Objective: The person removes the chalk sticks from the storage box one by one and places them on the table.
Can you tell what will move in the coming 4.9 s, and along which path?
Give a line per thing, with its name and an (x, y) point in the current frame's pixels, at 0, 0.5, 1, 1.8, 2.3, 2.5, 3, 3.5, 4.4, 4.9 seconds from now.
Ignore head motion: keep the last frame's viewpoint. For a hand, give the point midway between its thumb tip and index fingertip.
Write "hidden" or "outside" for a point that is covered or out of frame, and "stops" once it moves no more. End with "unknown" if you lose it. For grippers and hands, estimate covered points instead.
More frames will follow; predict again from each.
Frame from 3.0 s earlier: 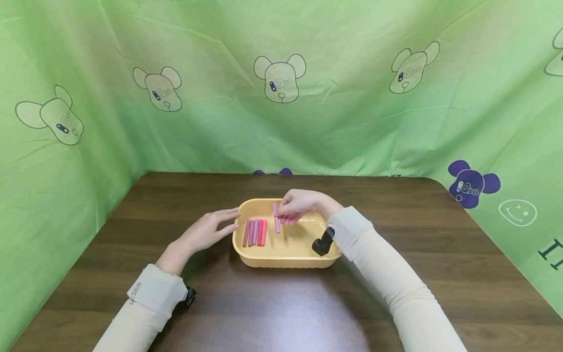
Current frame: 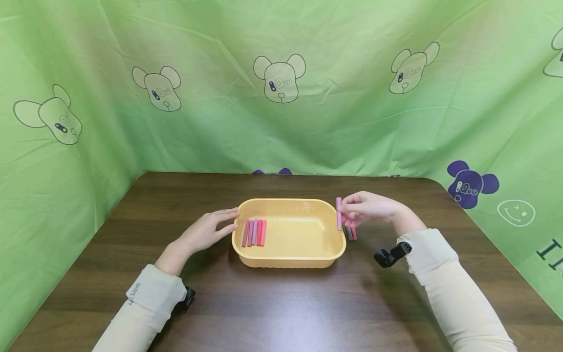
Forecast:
light purple chalk stick: (339, 213) (351, 214) (359, 219) (360, 224) stops
right hand: (355, 214) (367, 214) (375, 217) (376, 223) (373, 225) (373, 226) (374, 224) (361, 212) (319, 206) (301, 209)

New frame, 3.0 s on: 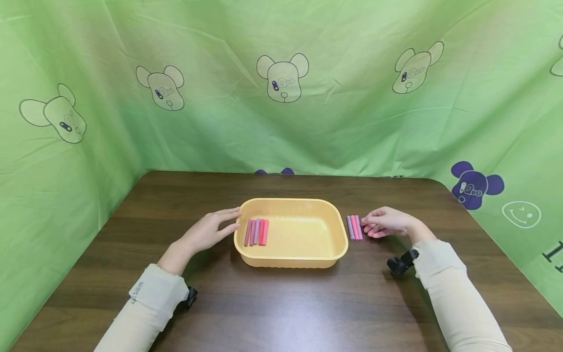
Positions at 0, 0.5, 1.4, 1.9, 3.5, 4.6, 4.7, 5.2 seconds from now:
right hand: (377, 224) (363, 212) (321, 206) (303, 209) (284, 231) (282, 230) (282, 230) (285, 226)

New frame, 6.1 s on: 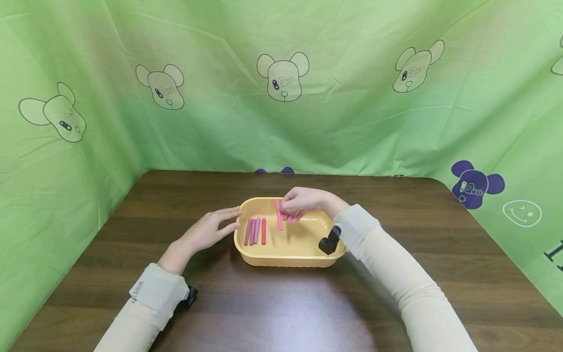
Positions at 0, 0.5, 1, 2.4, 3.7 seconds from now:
pink chalk stick: (280, 215) (288, 210) (299, 208) (334, 209) (362, 218)
right hand: (295, 213) (304, 210) (317, 208) (350, 209) (379, 218)

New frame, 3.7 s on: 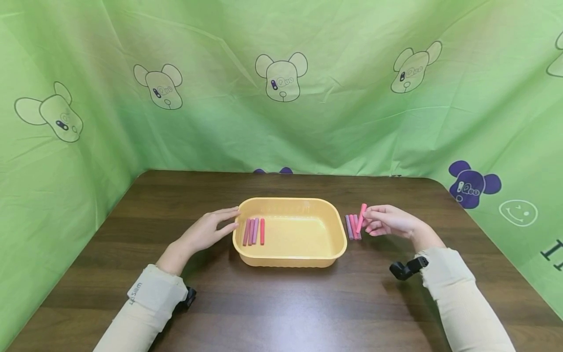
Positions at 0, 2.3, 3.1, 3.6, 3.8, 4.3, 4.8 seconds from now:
right hand: (377, 218) (377, 223) (351, 205) (317, 207) (308, 210) (295, 213) (288, 221)

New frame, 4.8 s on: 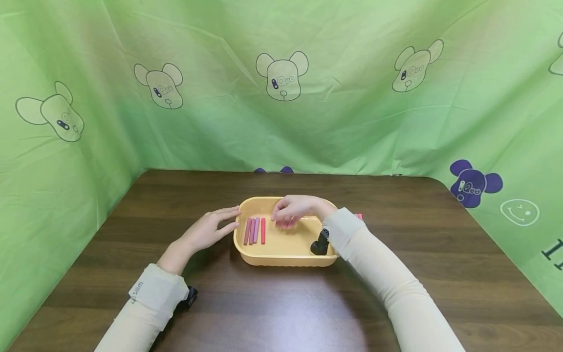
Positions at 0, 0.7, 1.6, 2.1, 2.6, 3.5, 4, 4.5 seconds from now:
red chalk stick: (263, 231) (263, 231) (263, 231) (265, 231) (267, 222) (278, 214) (286, 211) (296, 210)
right hand: (289, 220) (282, 228) (279, 228) (280, 229) (282, 222) (293, 212) (301, 210) (312, 209)

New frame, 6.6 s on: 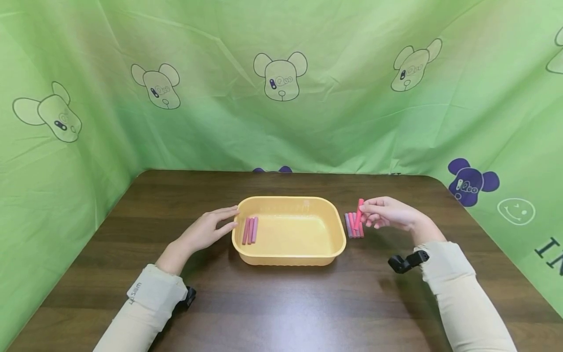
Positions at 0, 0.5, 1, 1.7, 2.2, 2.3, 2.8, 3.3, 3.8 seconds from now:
red chalk stick: (359, 214) (369, 221) (369, 223) (365, 224) (364, 225) (364, 225) (364, 225) hidden hidden
right hand: (374, 213) (384, 219) (385, 221) (381, 221) (374, 215) (370, 212) (339, 202) (314, 202) (298, 207)

